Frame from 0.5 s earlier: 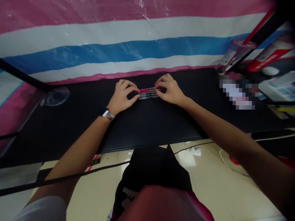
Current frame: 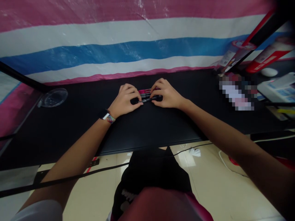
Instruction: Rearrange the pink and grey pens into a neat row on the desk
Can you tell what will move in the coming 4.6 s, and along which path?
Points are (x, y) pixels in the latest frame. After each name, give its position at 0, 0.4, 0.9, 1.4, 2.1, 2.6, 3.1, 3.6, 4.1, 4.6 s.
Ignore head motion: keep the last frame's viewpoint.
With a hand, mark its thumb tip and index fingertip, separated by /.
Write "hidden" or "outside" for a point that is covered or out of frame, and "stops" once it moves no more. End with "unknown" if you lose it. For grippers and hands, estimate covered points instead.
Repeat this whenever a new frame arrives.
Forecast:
grey pen: (149, 100) (149, 99) (147, 87) (145, 86) (144, 84) (145, 88) (143, 86) (144, 85) (145, 84) (149, 81)
left hand: (143, 103)/(140, 102) (141, 101)/(142, 100) (138, 90)/(137, 89) (136, 88)/(136, 88) (135, 85)/(133, 88) (137, 88)/(132, 82) (137, 88)/(132, 84) (136, 88)/(132, 87) (135, 87)/(131, 89) (129, 87)/(128, 83)
right hand: (152, 101)/(151, 100) (153, 99)/(151, 99) (154, 84)/(154, 84) (153, 84)/(153, 83) (154, 84)/(153, 80) (155, 82)/(156, 82) (155, 82)/(156, 82) (155, 82)/(157, 81) (157, 81)/(158, 81) (161, 79)/(162, 78)

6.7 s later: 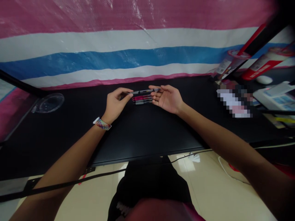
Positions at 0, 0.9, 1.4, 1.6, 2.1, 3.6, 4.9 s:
grey pen: (144, 91) (145, 91) (145, 90) (145, 91) (144, 91) (146, 94) (138, 102)
grey pen: (145, 103) (145, 103) (145, 103) (145, 103) (145, 103) (145, 103) (140, 111)
grey pen: (145, 101) (145, 101) (145, 101) (145, 101) (145, 101) (145, 101) (139, 108)
pink pen: (144, 98) (144, 98) (144, 98) (144, 98) (144, 98) (144, 98) (139, 107)
pink pen: (144, 96) (144, 96) (144, 96) (144, 96) (144, 96) (144, 96) (139, 104)
left hand: (133, 94)/(133, 92) (135, 95)/(134, 92) (135, 95)/(135, 93) (136, 96)/(135, 93) (135, 96)/(135, 93) (131, 88)/(132, 84) (134, 93)/(137, 95)
right hand: (159, 86)/(151, 88) (159, 86)/(154, 86) (162, 84)/(154, 84) (161, 87)/(157, 84) (154, 88)/(152, 87) (159, 87)/(155, 82) (143, 115)/(142, 116)

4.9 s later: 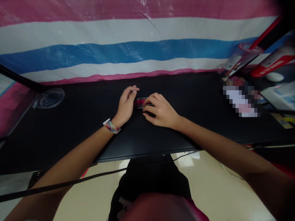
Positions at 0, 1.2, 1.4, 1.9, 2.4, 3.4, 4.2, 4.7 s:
grey pen: (141, 99) (149, 97) stops
grey pen: (142, 107) (150, 93) (148, 91) (147, 91) (147, 90) (148, 87) (146, 89) (146, 88)
grey pen: (141, 105) (149, 105) stops
pink pen: (141, 103) (149, 102) stops
pink pen: (141, 101) (149, 100) stops
left hand: (136, 89)/(140, 91) (140, 91)/(141, 90) (138, 89)/(139, 88) (138, 92)/(139, 92) (136, 88)/(137, 95) (128, 82)/(130, 97) (136, 89)/(132, 78) (135, 90)/(131, 81)
right hand: (145, 112)/(144, 113) (157, 89)/(155, 92) (158, 88)/(156, 89) (157, 90)/(156, 88) (158, 88)/(157, 86) (162, 84)/(162, 83) (159, 89)/(157, 87) (159, 89)/(157, 86)

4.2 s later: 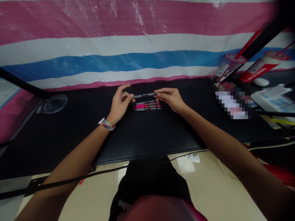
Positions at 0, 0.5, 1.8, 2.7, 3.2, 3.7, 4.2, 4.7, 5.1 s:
grey pen: (144, 95) (143, 94) (147, 92) (147, 92) (148, 95) (148, 100) (147, 101) stops
left hand: (135, 95)/(131, 86) (134, 96)/(131, 88) (136, 97)/(136, 94) (137, 97)/(137, 95) (136, 98)/(137, 95) (136, 101)/(138, 100) (136, 101)/(138, 101) (134, 99)/(136, 100) (136, 98)/(138, 99)
right hand: (156, 95)/(155, 93) (156, 94)/(155, 92) (163, 89)/(154, 87) (162, 87)/(154, 87) (157, 93)/(155, 91) (159, 99)/(154, 100) (158, 99)/(153, 101) (150, 111)/(149, 113) (150, 113)/(146, 114)

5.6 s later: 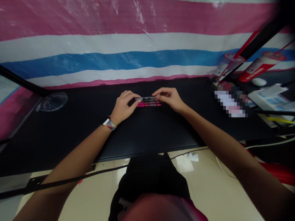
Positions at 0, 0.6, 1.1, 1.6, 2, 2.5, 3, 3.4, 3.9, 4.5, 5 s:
grey pen: (147, 98) (146, 97) (144, 93) (144, 92) (144, 94) (147, 91) (146, 94) (146, 95) (147, 95) (147, 92) (147, 91)
left hand: (141, 100)/(141, 99) (136, 94)/(134, 104) (137, 95)/(137, 91) (138, 96)/(135, 92) (134, 91)/(133, 101) (127, 86)/(125, 103) (137, 96)/(136, 93) (136, 95)/(136, 87) (138, 97)/(137, 96) (137, 95)/(136, 93) (138, 96)/(137, 93)
right hand: (155, 98)/(153, 96) (153, 97)/(153, 93) (156, 93)/(154, 91) (156, 91)/(155, 90) (156, 92)/(155, 90) (161, 89)/(160, 87) (156, 94)/(154, 92) (156, 94)/(154, 92) (156, 93)/(154, 92) (160, 89)/(153, 88) (161, 86)/(154, 86)

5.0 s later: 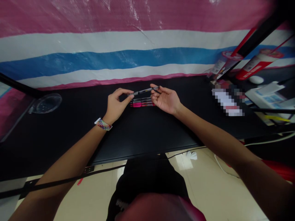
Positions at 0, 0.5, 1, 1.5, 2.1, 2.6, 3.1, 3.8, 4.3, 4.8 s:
grey pen: (144, 91) (144, 91) (144, 91) (144, 91) (143, 94) (144, 96) (144, 97) (144, 98) (141, 98) (141, 98)
left hand: (134, 96)/(133, 93) (134, 95)/(133, 93) (134, 95)/(133, 93) (134, 95)/(132, 93) (131, 95)/(134, 94) (132, 97)/(136, 96) (129, 92)/(131, 89) (133, 92)/(137, 89) (126, 91)/(130, 91) (127, 91)/(130, 92)
right hand: (157, 86)/(151, 86) (157, 88)/(153, 86) (157, 85)/(152, 86) (157, 86)/(151, 87) (155, 94)/(151, 94) (156, 95)/(151, 95) (158, 90)/(153, 86) (155, 96)/(149, 87) (151, 95)/(146, 93) (143, 110)/(139, 111)

